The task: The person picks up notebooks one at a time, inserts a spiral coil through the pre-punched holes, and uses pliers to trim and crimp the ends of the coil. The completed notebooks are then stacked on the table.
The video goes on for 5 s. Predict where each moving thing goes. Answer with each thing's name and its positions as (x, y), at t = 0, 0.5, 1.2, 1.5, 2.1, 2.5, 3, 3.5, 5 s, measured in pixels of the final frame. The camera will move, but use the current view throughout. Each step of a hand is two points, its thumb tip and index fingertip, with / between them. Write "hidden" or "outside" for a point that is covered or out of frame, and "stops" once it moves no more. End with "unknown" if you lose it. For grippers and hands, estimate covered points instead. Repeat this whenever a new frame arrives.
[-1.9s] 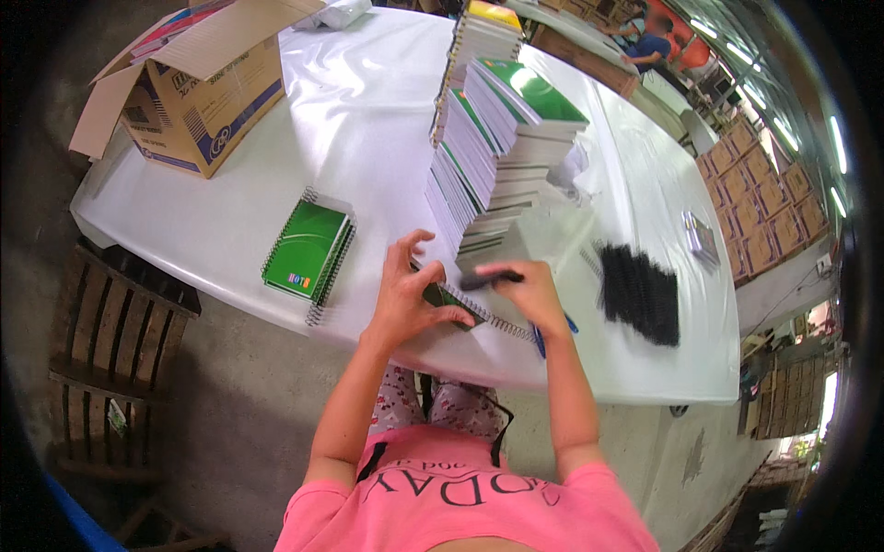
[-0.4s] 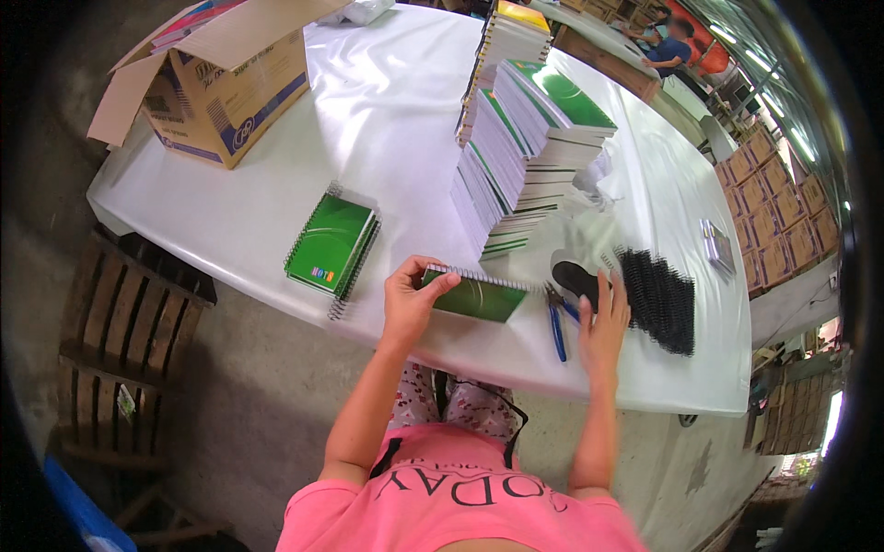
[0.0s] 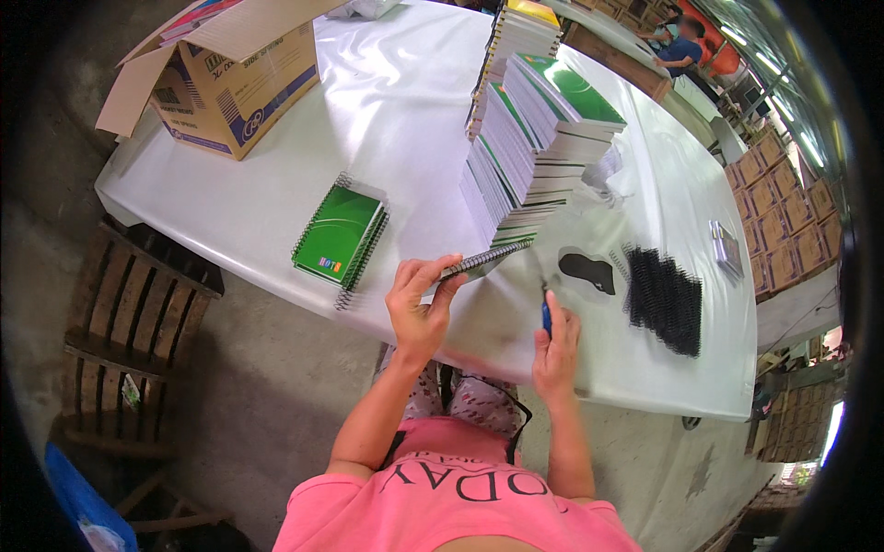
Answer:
green notebook: (481, 264) (474, 264) (377, 249) (343, 245) (342, 237) stops
green notebook: (572, 90) (572, 90) (572, 90) (572, 90) (572, 90) (572, 90) (561, 84) (483, 300) (474, 301)
blue-handled pliers: (546, 309) (491, 315) (559, 314) stops
black spiral coil: (489, 255) (485, 256) (368, 222) (294, 239) (319, 226) (317, 218) stops
left hand: (458, 277)/(453, 253) (449, 285)/(452, 257) (338, 266)/(307, 244) (302, 243)/(275, 211) (313, 260)/(308, 239) (289, 258)/(283, 241) (374, 247)/(374, 225) (512, 331)/(510, 292) (515, 317)/(492, 299)
right hand: (529, 332)/(548, 298) (472, 341)/(477, 298) (507, 309)/(531, 269) (355, 242)/(340, 166) (362, 229)/(363, 196) (547, 85)/(591, 65) (582, 97)/(598, 106) (504, 314)/(505, 294) (530, 321)/(527, 305)

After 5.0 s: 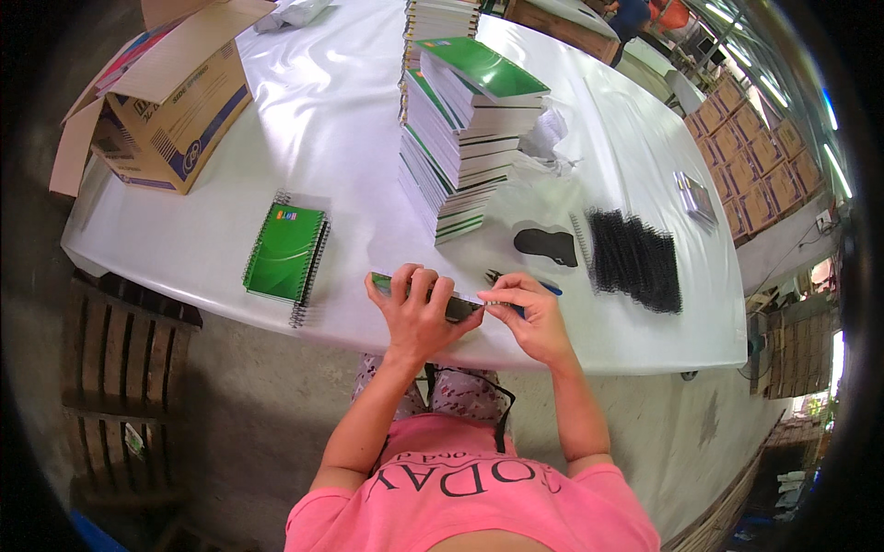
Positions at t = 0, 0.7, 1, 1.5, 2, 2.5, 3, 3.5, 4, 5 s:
green notebook: (428, 297) (429, 295) (424, 298) (431, 299) (427, 301) (426, 298) (435, 296) (445, 299) (447, 297) (424, 259)
blue-handled pliers: (522, 286) (522, 286) (522, 286) (522, 286) (522, 286) (522, 286) (522, 286) (522, 286) (522, 286) (451, 331)
black rubber pad: (546, 246) (546, 246) (546, 246) (536, 240) (508, 320) (486, 297) (469, 258) (461, 268) (561, 226) (565, 242)
black spiral coil: (501, 304) (508, 301) (517, 319) (508, 316) (513, 339) (487, 312) (470, 298) (464, 293) (451, 281) (440, 256)
left hand: (475, 305)/(447, 291) (476, 306)/(447, 282) (472, 310)/(442, 284) (471, 312)/(433, 294) (470, 319)/(433, 300) (467, 311)/(424, 287) (465, 311)/(420, 275) (460, 312)/(401, 255) (425, 276)/(412, 269) (408, 298)/(414, 268)
right hand: (490, 308)/(484, 292) (499, 299)/(493, 277) (508, 289)/(494, 265) (556, 260)/(543, 229) (493, 303)/(478, 292) (488, 281)/(472, 270) (480, 270)/(462, 257) (450, 277)/(431, 260) (561, 256)/(568, 221) (437, 355)/(436, 311)

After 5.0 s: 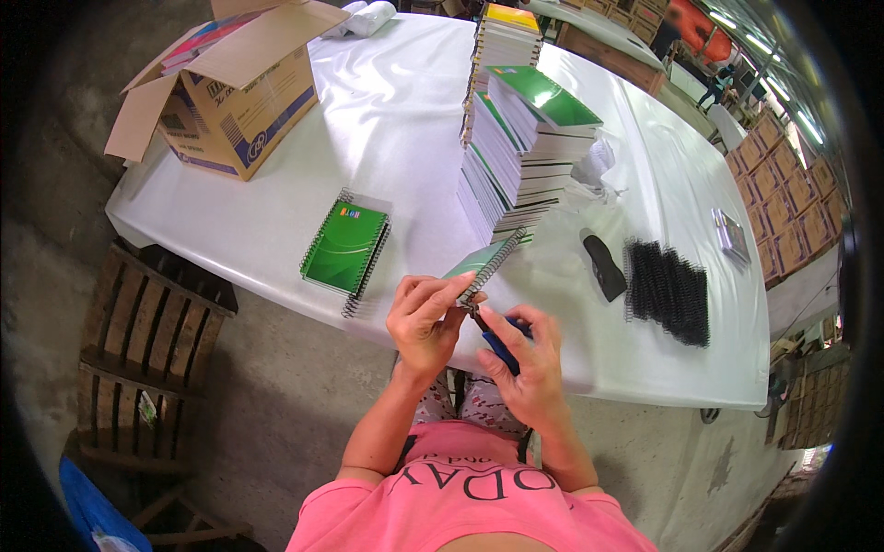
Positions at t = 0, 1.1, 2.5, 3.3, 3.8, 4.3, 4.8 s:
green notebook: (479, 265) (341, 238) stops
green notebook: (544, 95) (544, 95) (536, 122) (476, 303) stops
blue-handled pliers: (497, 333) (559, 312) stops
black spiral coil: (492, 266) (316, 224) stops
black spiral coil: hidden hidden hidden (642, 262) (627, 280) (546, 322) (542, 319)
left hand: (458, 302)/(469, 273) (311, 254)/(301, 243) (490, 287)/(461, 244) (513, 313)/(489, 297) (513, 314)/(490, 300) (517, 314)/(489, 298) (512, 320)/(487, 296)
right hand: (481, 356)/(485, 314) (359, 218)/(364, 189) (583, 154)/(593, 145) (635, 275)/(644, 258) (613, 271)/(610, 248) (535, 321)/(531, 305) (537, 324)/(538, 299)

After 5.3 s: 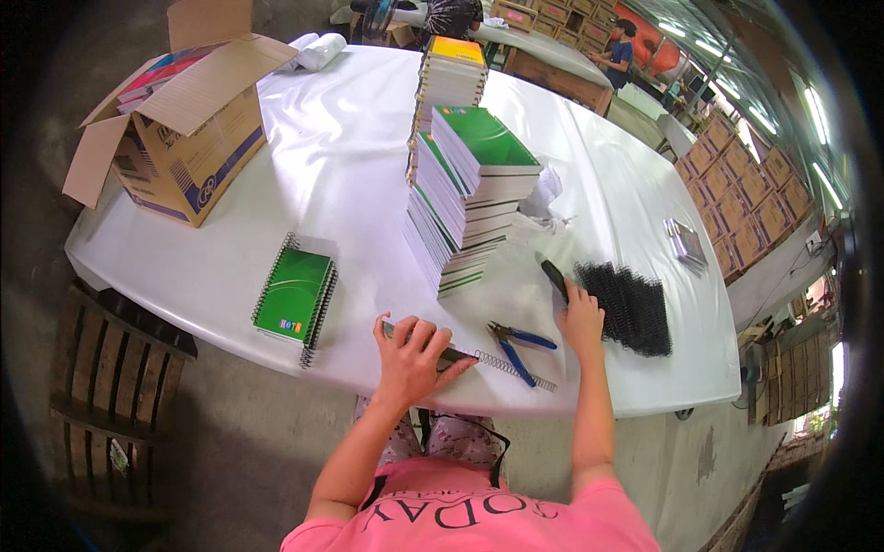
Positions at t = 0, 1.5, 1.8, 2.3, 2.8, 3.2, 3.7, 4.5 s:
green notebook: (428, 345) (442, 344) (447, 343) (448, 343) (433, 318) (410, 330) (388, 318) (318, 357)
blue-handled pliers: (515, 346) (515, 346) (515, 346) (515, 346) (516, 343) (511, 335) (428, 376) (513, 326)
black rubber pad: (557, 280) (460, 335) (458, 308) (503, 299) (546, 296) stops
black spiral coil: (511, 368) (475, 351) (465, 340) (453, 334) (446, 310) (425, 317) (406, 315) (338, 329)
left hand: (470, 361)/(445, 339) (460, 350)/(421, 317) (462, 352)/(409, 304) (455, 344)/(409, 307) (422, 328)/(410, 316) (411, 342)/(394, 321) (384, 351)/(378, 331) (313, 339)/(272, 314)
right hand: (566, 308)/(570, 283) (473, 322)/(462, 313) (459, 323)/(445, 306) (507, 310)/(497, 291) (495, 369)/(513, 332) (506, 351)/(524, 321) (420, 397)/(419, 357) (454, 349)/(474, 297)

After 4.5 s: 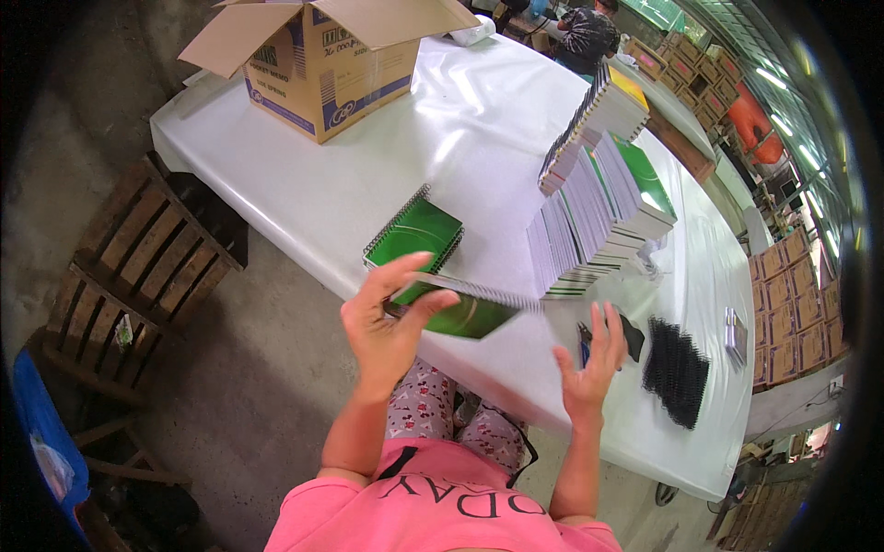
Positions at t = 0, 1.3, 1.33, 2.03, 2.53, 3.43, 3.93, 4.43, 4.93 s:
green notebook: (459, 310) (414, 241) stops
green notebook: (645, 177) (627, 175) (626, 176) (512, 342) (513, 342) (516, 335) stops
black spiral coil: (479, 291) (393, 220) stops
black spiral coil: hidden hidden hidden hidden (658, 352) (581, 363) (582, 369) (586, 369) (587, 383)
left hand: (448, 292)/(421, 253) (394, 245)/(382, 220) (406, 246)/(395, 220) (539, 369)/(542, 335) (553, 364)/(540, 344) (553, 361)/(538, 340) (554, 364)/(540, 339) (551, 363)/(546, 335) (548, 365)/(536, 336)
right hand: (548, 350)/(586, 309) (645, 186)/(653, 209) (645, 187)/(654, 210) (534, 377)/(543, 349) (660, 357)/(667, 342) (572, 367)/(570, 349) (572, 369)/(573, 360) (580, 367)/(582, 350) (635, 353)/(631, 325)

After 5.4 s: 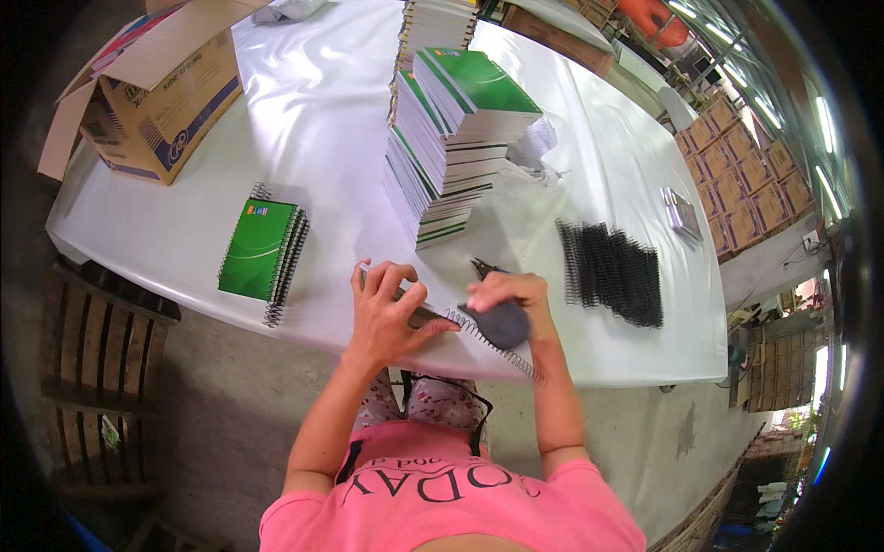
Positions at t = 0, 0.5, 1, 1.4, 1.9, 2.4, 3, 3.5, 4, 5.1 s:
green notebook: (410, 306) (419, 312) (422, 299) (429, 301) (436, 305) (425, 297) (389, 262) (368, 254) (272, 254) (259, 244)
blue-handled pliers: (489, 273) (489, 273) (489, 273) (489, 273) (497, 279) (502, 283) (432, 331) (430, 350) (484, 305) (484, 305)
black rubber pad: (499, 323) (469, 330) (450, 278) (425, 282) (447, 247) (524, 240) stops
black spiral coil: (495, 345) (483, 345) (466, 317) (458, 303) (449, 298) (436, 280) (407, 262) (392, 256) (262, 214) (234, 231)
left hand: (447, 326)/(418, 298) (449, 330)/(416, 299) (446, 322)/(415, 289) (447, 316)/(392, 255) (433, 300)/(389, 252) (406, 282)/(393, 279) (396, 298)/(377, 282) (381, 295)/(360, 293) (228, 289)/(215, 278) (180, 293)/(170, 280)
right hand: (481, 313)/(469, 304) (471, 307)/(461, 296) (461, 289)/(448, 277) (449, 273)/(438, 260) (471, 253)/(461, 233) (497, 305)/(515, 269) (427, 362)/(429, 310) (431, 370)/(421, 323) (314, 256)/(339, 173) (514, 69)/(565, 61)

